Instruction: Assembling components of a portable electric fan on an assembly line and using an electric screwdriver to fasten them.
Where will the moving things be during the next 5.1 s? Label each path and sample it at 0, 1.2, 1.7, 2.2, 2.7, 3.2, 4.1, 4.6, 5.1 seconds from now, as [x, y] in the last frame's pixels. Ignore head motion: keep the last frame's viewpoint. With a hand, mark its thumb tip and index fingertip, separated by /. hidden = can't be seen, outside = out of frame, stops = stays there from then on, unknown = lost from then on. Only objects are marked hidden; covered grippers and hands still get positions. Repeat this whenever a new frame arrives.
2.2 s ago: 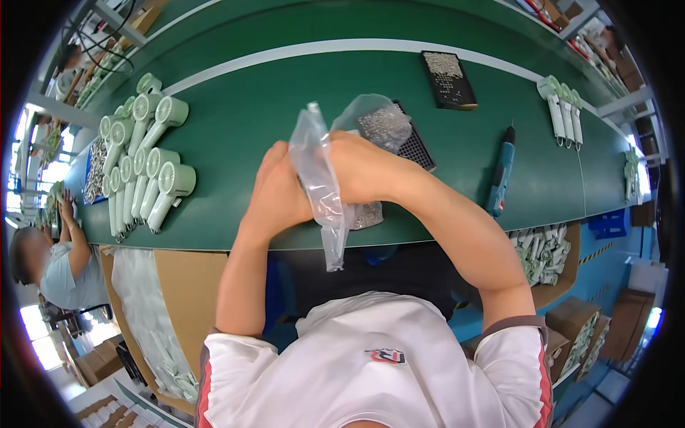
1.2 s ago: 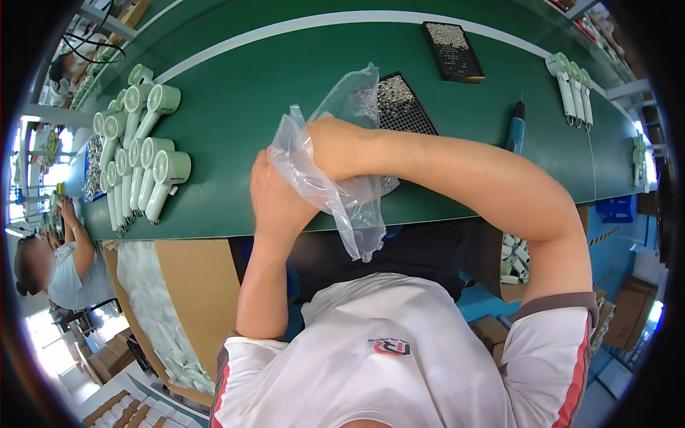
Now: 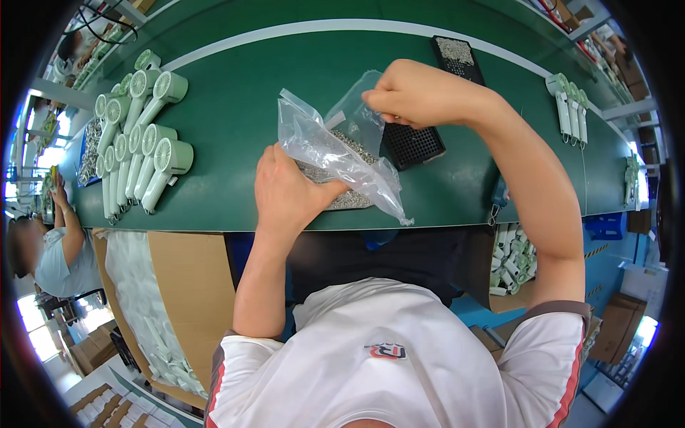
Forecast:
clear plastic bag of screws: [337, 160] [338, 160] [336, 158] [337, 156] [334, 156] [331, 156] [333, 152] [336, 152] [344, 141]
left hand: [352, 177]/[303, 146] [351, 179]/[304, 146] [353, 179]/[314, 148] [348, 181]/[314, 154] [347, 182]/[315, 160] [341, 185]/[296, 150] [352, 182]/[305, 144] [354, 182]/[296, 154] [353, 175]/[301, 150]
right hand: [367, 102]/[401, 122] [394, 100]/[398, 101] [412, 96]/[401, 89] [449, 143]/[449, 136] [443, 135]/[451, 131] [441, 107]/[440, 103] [427, 103]/[430, 101] [371, 191]/[369, 113] [348, 143]/[348, 102]

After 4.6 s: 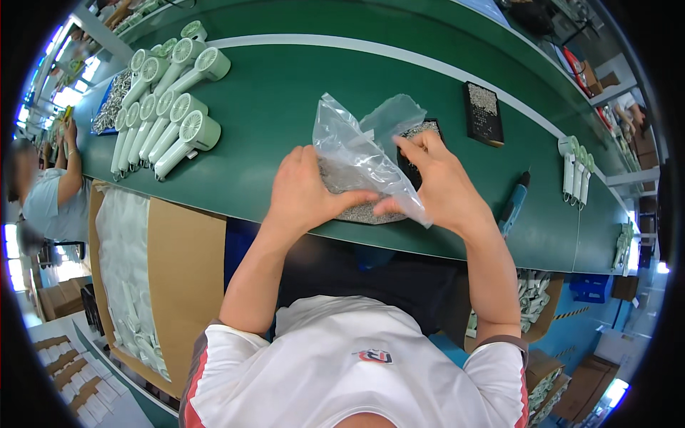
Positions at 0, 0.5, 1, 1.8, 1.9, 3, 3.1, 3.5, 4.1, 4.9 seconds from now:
clear plastic bag of screws: [362, 168] [370, 159] [359, 139] hidden hidden hidden hidden hidden hidden hidden
left hand: [371, 199]/[323, 160] [372, 193]/[327, 158] [354, 166]/[330, 142] [322, 122]/[329, 132] [329, 125]/[333, 135] [318, 112]/[327, 129] [334, 97]/[332, 116] [385, 63]/[376, 78] [376, 58]/[366, 82] [377, 57]/[366, 83]
right hand: [386, 211]/[401, 140] [374, 163]/[382, 125] [358, 141]/[359, 140] unknown

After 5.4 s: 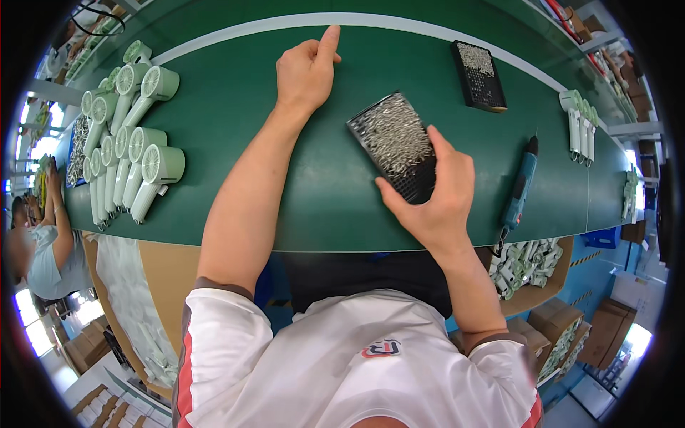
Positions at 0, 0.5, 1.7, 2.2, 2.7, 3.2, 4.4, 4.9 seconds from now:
black perforated screw tray: [396, 144] [396, 148] hidden [409, 148] [401, 150] [402, 148] [397, 148] [406, 152]

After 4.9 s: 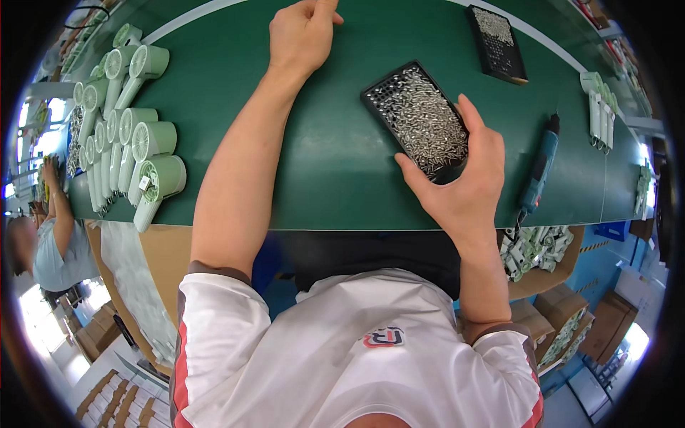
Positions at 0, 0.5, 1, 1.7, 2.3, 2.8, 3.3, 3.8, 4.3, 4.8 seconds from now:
right hand: [412, 159]/[458, 100] [414, 157]/[461, 101] [412, 161]/[460, 104] [416, 161]/[463, 106] stops

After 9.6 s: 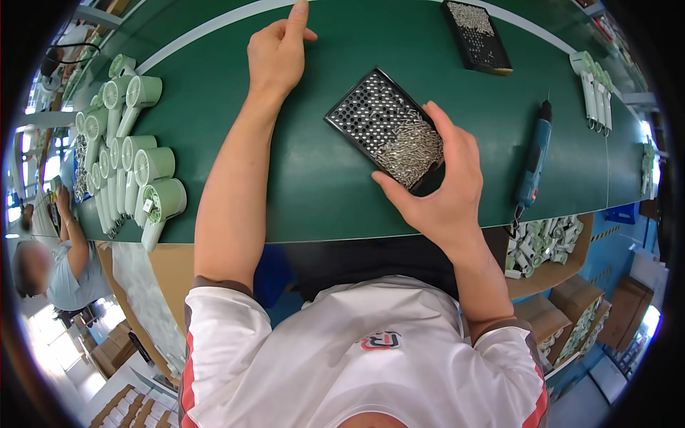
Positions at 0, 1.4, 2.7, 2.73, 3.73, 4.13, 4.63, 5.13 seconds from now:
black perforated screw tray: hidden [402, 108] [402, 108] [402, 108] [402, 108] [402, 108] [406, 107] [401, 131]
left hand: [296, 6]/[300, 41] [301, 5]/[304, 38] [303, 6]/[306, 38] [303, 6]/[306, 37] [312, 6]/[314, 38] [343, 24]/[328, 42] [379, 73]/[368, 67] [362, 113]/[353, 108]

